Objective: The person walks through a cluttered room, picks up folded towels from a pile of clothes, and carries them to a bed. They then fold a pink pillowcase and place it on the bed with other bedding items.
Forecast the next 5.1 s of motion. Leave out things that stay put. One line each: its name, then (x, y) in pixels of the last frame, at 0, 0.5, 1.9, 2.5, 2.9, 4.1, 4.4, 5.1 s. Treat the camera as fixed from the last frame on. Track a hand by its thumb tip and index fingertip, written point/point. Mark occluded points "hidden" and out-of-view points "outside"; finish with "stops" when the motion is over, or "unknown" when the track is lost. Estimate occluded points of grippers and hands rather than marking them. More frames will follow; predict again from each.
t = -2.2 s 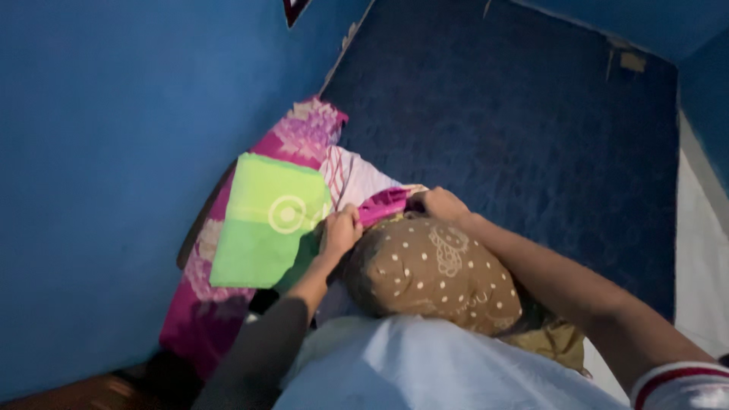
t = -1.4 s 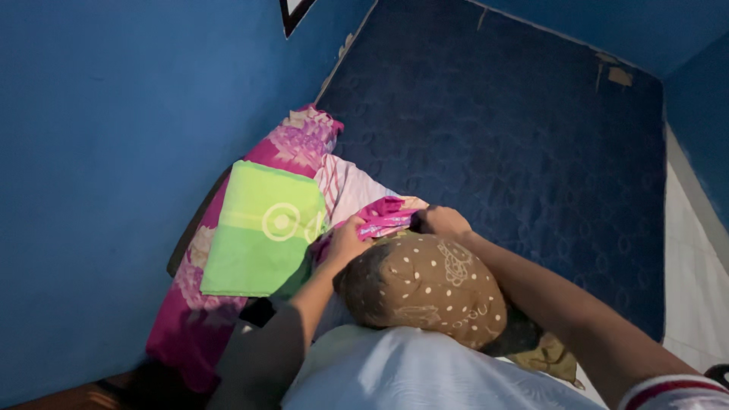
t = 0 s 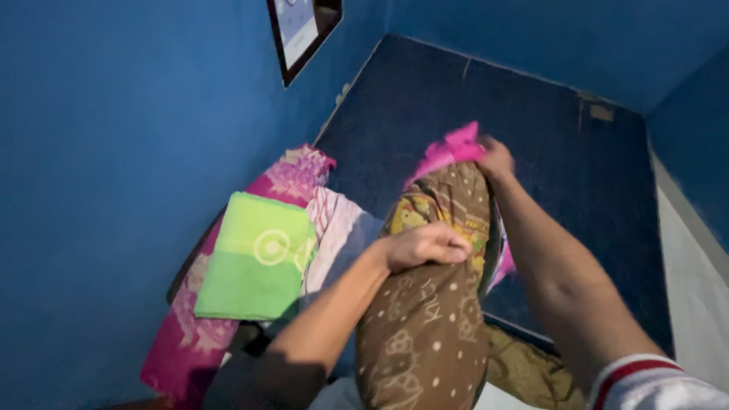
brown Hello Kitty pillow: (427, 285) (384, 287) (367, 309) (379, 318) (379, 318) (374, 307) (379, 302) (340, 272)
pink princess pillowcase: (456, 154) (504, 241) (403, 217) (435, 243) (440, 245) (420, 230) (422, 229) (365, 190)
left hand: (462, 263)/(440, 268) (369, 211)/(374, 224) (343, 237)/(353, 220) (423, 242)/(433, 230) (448, 197)/(461, 199) (410, 254)/(417, 211) (391, 240)/(399, 212) (306, 175)/(304, 155)
right hand: (462, 148)/(472, 142) (507, 187)/(506, 188) (415, 208)/(417, 199) (441, 247)/(456, 235) (474, 259)/(479, 250) (479, 254)/(482, 232) (506, 271)/(511, 254) (440, 269)/(437, 259)

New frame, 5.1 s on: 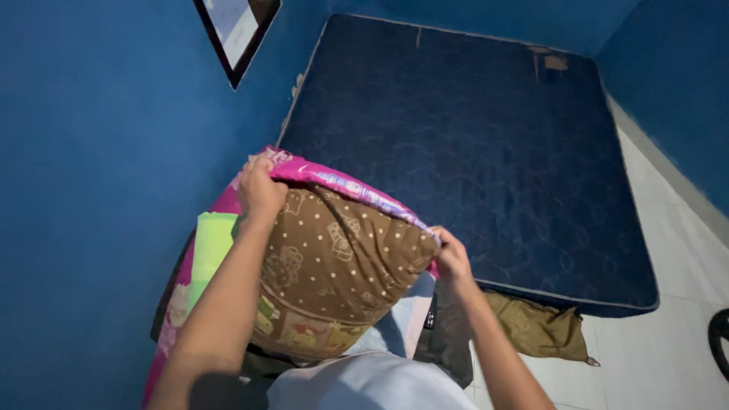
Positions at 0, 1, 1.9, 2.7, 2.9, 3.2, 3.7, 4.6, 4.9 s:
brown Hello Kitty pillow: (330, 273) (350, 263) (353, 319) (357, 338) (359, 343) (366, 357) (362, 352) (359, 346) (359, 342)
pink princess pillowcase: (342, 186) (337, 139) (342, 234) (345, 247) (349, 253) (342, 264) (344, 254) (350, 250) (345, 240)
left hand: (276, 179)/(269, 159) (277, 184)/(281, 188) (314, 275)/(315, 283) (266, 272)/(264, 267) (298, 281)/(295, 272) (289, 288)/(286, 282) (292, 255)/(288, 253) (296, 246)/(298, 245) (279, 280)/(277, 279)
right hand: (432, 254)/(429, 244) (431, 172)/(433, 162) (385, 242)/(396, 240) (416, 259)/(419, 251) (408, 259)/(402, 257) (413, 275)/(406, 265) (393, 243)/(393, 245) (398, 246)/(402, 239) (417, 256)/(422, 244)

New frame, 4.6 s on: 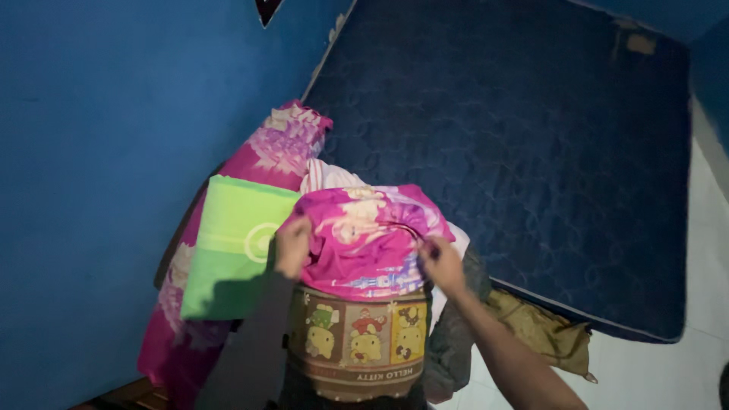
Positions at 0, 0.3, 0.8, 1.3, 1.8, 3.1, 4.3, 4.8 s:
brown Hello Kitty pillow: (360, 337) (360, 329) (379, 307) (380, 327) (382, 313) (381, 349) (369, 349) (402, 364)
pink princess pillowcase: (367, 239) (363, 225) (385, 198) (363, 225) (361, 219) (389, 246) (387, 183) (370, 267)
left hand: (309, 224)/(312, 222) (287, 255)/(285, 253) (309, 241)/(308, 235) (310, 285)/(307, 280) (319, 303)/(314, 287) (315, 294)/(318, 277) (273, 228)/(300, 215) (306, 256)/(325, 243)
right hand: (421, 247)/(427, 238) (439, 257)/(447, 245) (448, 235)/(436, 236) (432, 281)/(437, 264) (430, 248)/(429, 245) (430, 302)/(429, 308) (502, 225)/(472, 205) (453, 271)/(435, 262)

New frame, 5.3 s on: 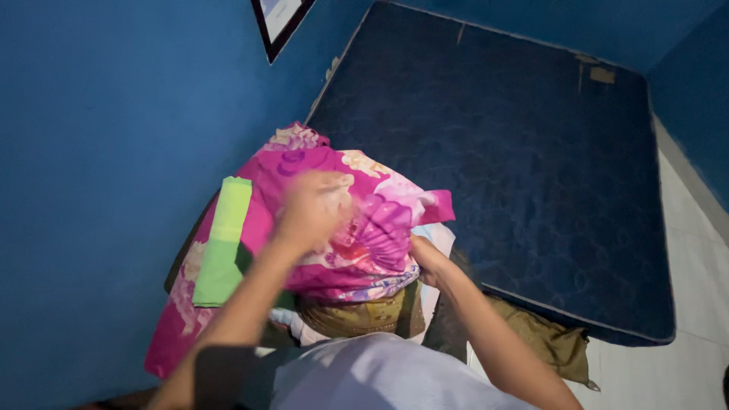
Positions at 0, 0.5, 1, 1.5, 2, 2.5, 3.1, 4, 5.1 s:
brown Hello Kitty pillow: (362, 314) (364, 313) (364, 323) (350, 337) (360, 329) (374, 312) (380, 273) (356, 287) (391, 278)
pink princess pillowcase: (353, 225) (349, 218) (345, 232) (379, 240) (386, 237) (408, 218) (409, 144) (369, 181) (411, 177)
left hand: (342, 207)/(337, 186) (394, 232)/(381, 189) (316, 226)/(303, 201) (309, 232)/(322, 234) (305, 251)/(326, 247) (357, 213)/(366, 212) (403, 180)/(403, 184) (388, 247)/(387, 218) (387, 208)/(380, 211)
right hand: (396, 236)/(385, 239) (411, 228)/(394, 223) (399, 228)/(375, 228) (442, 244)/(414, 247) (451, 248)/(429, 249) (457, 223)/(441, 225) (423, 184)/(429, 167) (396, 202)/(398, 191) (437, 225)/(438, 220)

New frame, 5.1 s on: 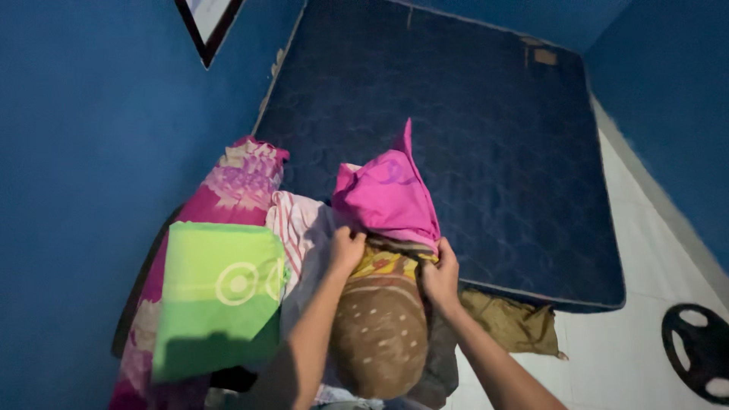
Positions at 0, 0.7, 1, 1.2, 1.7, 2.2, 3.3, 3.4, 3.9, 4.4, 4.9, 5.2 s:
brown Hello Kitty pillow: (382, 313) (390, 339) (395, 358) (396, 351) (403, 342) (400, 359) outside outside (411, 395) (398, 399) outside outside
pink princess pillowcase: (390, 199) (423, 224) (414, 236) (416, 237) (417, 230) (447, 263) (413, 291) (414, 290) (391, 288) (373, 288) (380, 298) (387, 303)
left hand: (365, 232)/(357, 234) (350, 288)/(341, 291) (372, 302)/(355, 294) (390, 310)/(377, 302) (417, 320)/(410, 320) (415, 322)/(400, 323) (356, 287)/(353, 284) (357, 296)/(360, 292) (346, 272)/(352, 268) (334, 315)/(340, 316) (316, 329)/(313, 329) (348, 271)/(348, 271)
right hand: (427, 255)/(427, 250) (441, 302)/(439, 287) (425, 258)/(430, 251) (412, 238)/(413, 234) (429, 259)/(436, 234) (428, 301)/(431, 290) outside/(385, 408) outside (436, 283)/(436, 270) (423, 293)/(426, 285) (452, 343)/(444, 337) (425, 262)/(436, 248)

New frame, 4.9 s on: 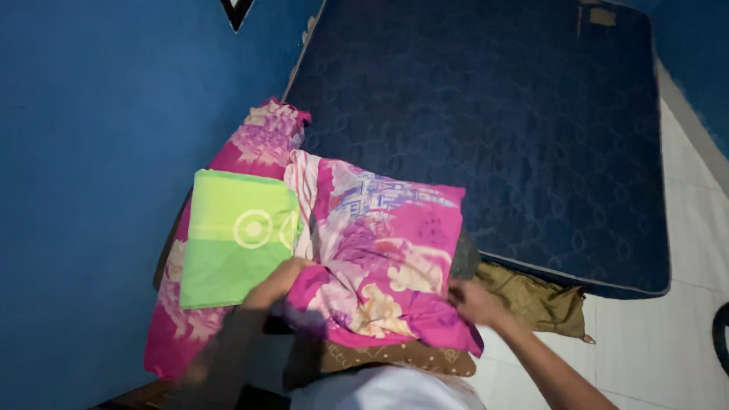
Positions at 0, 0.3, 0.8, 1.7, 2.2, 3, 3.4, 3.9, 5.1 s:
brown Hello Kitty pillow: (382, 359) (382, 359) (382, 359) (382, 359) (382, 292) (391, 303) (386, 302) (390, 295) (396, 278)
pink princess pillowcase: (382, 253) (387, 257) (387, 258) (381, 261) (388, 209) (380, 217) (386, 217) (393, 201) (390, 201)
left hand: (320, 278)/(318, 278) (351, 225)/(352, 226) (335, 262)/(335, 263) (320, 241)/(318, 248) (338, 246)/(343, 250) (333, 276)/(345, 247) (341, 235)/(350, 230) (359, 207)/(362, 204) (357, 220)/(359, 207)
right hand: (449, 300)/(443, 294) (427, 220)/(439, 206) (419, 282)/(421, 281) (438, 275)/(439, 273) (428, 239)/(426, 234) (414, 240)/(413, 238) (415, 230)/(415, 228) (427, 205)/(429, 201) (388, 236)/(388, 220)

